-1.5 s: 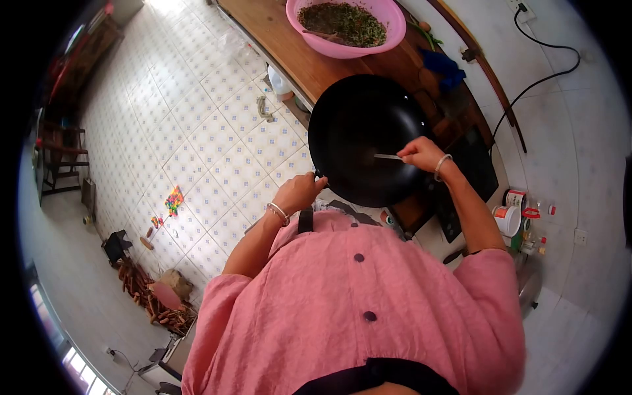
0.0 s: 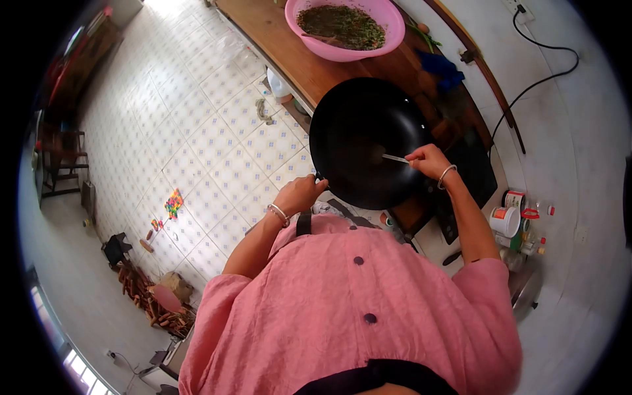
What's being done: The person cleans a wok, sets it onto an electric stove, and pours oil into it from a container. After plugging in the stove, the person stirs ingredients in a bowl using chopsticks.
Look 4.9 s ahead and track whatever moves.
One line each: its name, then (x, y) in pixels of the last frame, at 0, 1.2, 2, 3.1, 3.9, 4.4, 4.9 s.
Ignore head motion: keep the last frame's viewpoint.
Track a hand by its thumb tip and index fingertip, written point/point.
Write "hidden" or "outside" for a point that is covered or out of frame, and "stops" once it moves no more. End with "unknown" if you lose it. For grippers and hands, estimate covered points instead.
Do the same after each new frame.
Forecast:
black wok: (369, 143) (370, 143) (371, 144) (373, 139) (379, 141) (377, 138) (353, 118)
metal spatula: (390, 157) (385, 169) (378, 170) (382, 148) (442, 155) (463, 153) (403, 128)
left hand: (325, 182)/(309, 189) (332, 186)/(315, 194) (335, 196)/(322, 197) (337, 192)/(325, 193) (335, 195)/(332, 194) (340, 215)/(331, 209) (320, 237)/(311, 227)
right hand: (408, 161)/(405, 156) (403, 175)/(400, 171) (394, 180)/(392, 175) (401, 159)/(399, 154) (451, 190)/(452, 180) (457, 178)/(459, 174) (400, 143)/(402, 139)

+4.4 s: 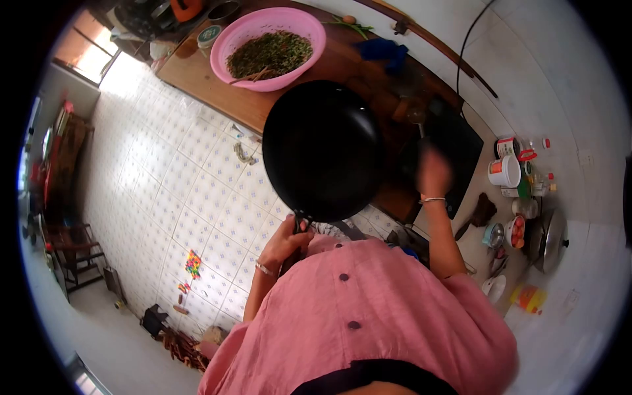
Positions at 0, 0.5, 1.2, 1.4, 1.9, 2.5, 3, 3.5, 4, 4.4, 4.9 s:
black wok: (323, 150) (286, 145) (283, 131) (278, 135) (233, 181) (160, 308) (155, 340) (158, 351) (178, 373) (182, 375) (189, 374)
metal spatula: (421, 126) (357, 127) (352, 134) (352, 134) (352, 134) hidden hidden hidden hidden hidden hidden
brown fiber brush: (478, 213) (478, 213) (478, 213) (478, 213) (490, 197) (172, 315) (173, 350) (177, 353) (182, 348) (175, 338) (183, 363)
left hand: (313, 234)/(304, 232) (295, 261)/(283, 255) (296, 253)/(280, 249) (300, 261)/(289, 256) (292, 276)/(279, 278) (215, 341)/(212, 345) (192, 345)/(193, 350) (185, 346)/(187, 352) (199, 362)/(203, 367) (201, 362)/(206, 366) (203, 361)/(208, 365)
right hand: (425, 154)/(427, 148) (360, 142)/(361, 137) (462, 180)/(462, 175) (476, 208)/(484, 209) (482, 198)/(485, 199) (184, 319)/(171, 313) (173, 345)/(166, 347) (179, 346)/(173, 348) (180, 341)/(178, 345) (175, 330)/(173, 334) (177, 352)/(176, 360)

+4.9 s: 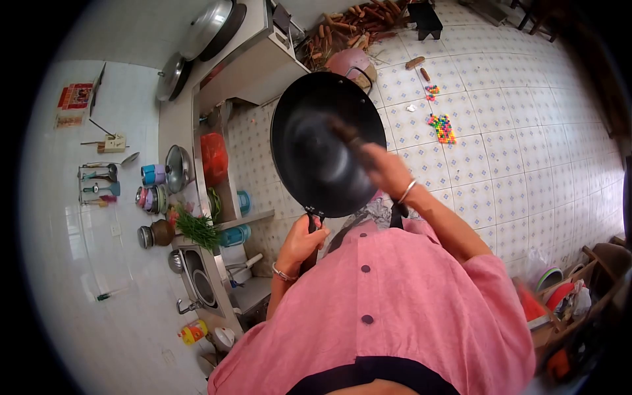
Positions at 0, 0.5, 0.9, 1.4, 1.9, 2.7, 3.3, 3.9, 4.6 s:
black wok: (327, 145) (335, 146) (342, 141) (363, 136) (416, 143) (452, 253) outside outside outside
brown fiber brush: (350, 138) (357, 107) (395, 116) (432, 139) (504, 226) (381, 343) (273, 391) (264, 382) (263, 388)
left hand: (328, 229)/(319, 226) (336, 233)/(326, 231) (341, 225)/(331, 221) (358, 218)/(349, 214) (402, 204)/(392, 198) (387, 258)/(387, 250) (328, 391)/(336, 392) outside outside
right hand: (368, 166)/(360, 149) (362, 141)/(362, 128) (408, 139)/(409, 126) (439, 162)/(438, 150) (492, 237)/(497, 233) (367, 333)/(371, 335) (273, 372)/(272, 373) (264, 365)/(261, 366) (262, 370)/(260, 373)

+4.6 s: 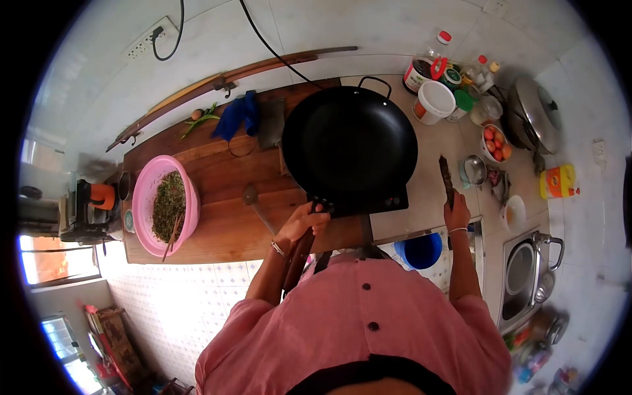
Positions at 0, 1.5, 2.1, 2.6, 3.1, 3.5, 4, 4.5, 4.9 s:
black wok: (349, 147) (351, 135) stops
metal spatula: (259, 209) (259, 209) (238, 224) (250, 314) (237, 359) (221, 364) (217, 362) (221, 358) (239, 341)
brown fiber brush: (446, 181) (431, 179) (448, 219) (328, 277) (287, 302) (267, 312) (271, 294) (260, 307) (300, 295)
left hand: (327, 216)/(317, 211) (268, 204)/(260, 207) (254, 222)/(250, 221) (262, 312)/(260, 309) (248, 353)/(247, 351) (232, 359)/(230, 356) (226, 360)/(231, 358) (229, 360)/(236, 359) (242, 346)/(247, 344)
right hand: (449, 201)/(454, 190) (435, 200)/(443, 186) (436, 235)/(445, 229) (331, 301)/(332, 293) (284, 325)/(279, 320) (262, 339)/(258, 333) (265, 328)/(262, 320) (257, 335)/(254, 327) (295, 321)/(297, 313)

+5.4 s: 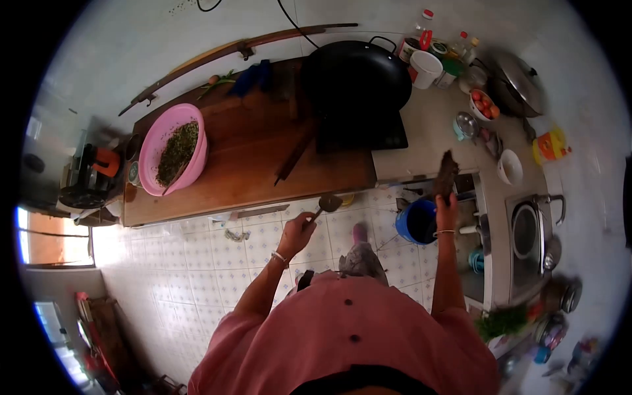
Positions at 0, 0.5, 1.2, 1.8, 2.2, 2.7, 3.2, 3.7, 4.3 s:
metal spatula: (319, 212) (295, 183) (267, 149) (271, 156) stops
brown fiber brush: (445, 178) (442, 126) (433, 119) stops
large plastic oil jug: (221, 217) (221, 217) (221, 217) (221, 217) (221, 217) (221, 217) (214, 212) (215, 250) (224, 298)
red jug cap: hidden hidden hidden hidden hidden (170, 227) (189, 212) (171, 248) hidden
left hand: (313, 225)/(312, 218) (286, 182)/(283, 180) (276, 158)/(268, 147) (267, 218)/(272, 216) (242, 299)/(252, 301) (224, 329)/(227, 327) (206, 276)/(208, 274) (185, 276)/(183, 273) (173, 310)/(174, 305)
right hand: (438, 195)/(443, 189) (449, 137)/(450, 125) (447, 142)/(447, 132) (411, 174)/(407, 175) (300, 238)/(297, 242) (215, 243)/(214, 244) (208, 215)/(210, 209) (203, 252)/(204, 248) (200, 319)/(207, 307)

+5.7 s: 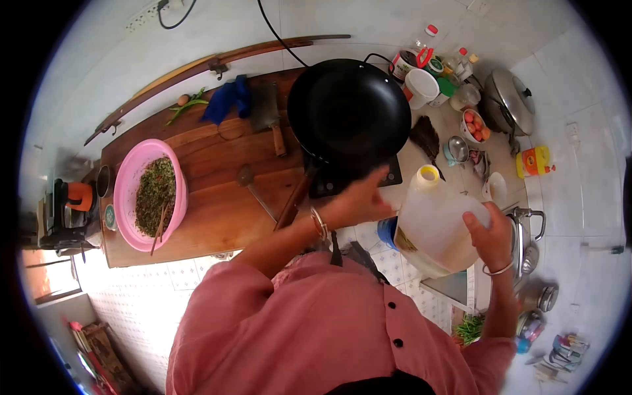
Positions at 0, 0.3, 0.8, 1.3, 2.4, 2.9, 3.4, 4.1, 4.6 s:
large plastic oil jug: (440, 225) (447, 194) (442, 160) (433, 145) (428, 138) (428, 130) (442, 124) (497, 159) (568, 206)
left hand: (393, 210)/(389, 172) (415, 236)/(417, 208) (421, 209)/(421, 194) (421, 193)/(418, 181) (416, 182)/(416, 175) (409, 171)/(409, 161) (410, 169)/(411, 147) (412, 176)/(419, 173) (414, 196)/(437, 184)
right hand: (464, 216)/(472, 213) (464, 161)/(475, 167) (426, 99)/(444, 110) (406, 83)/(424, 93) (400, 77)/(419, 85) (416, 68)/(434, 81) (466, 75)/(474, 89) (578, 179)/(564, 174) unknown

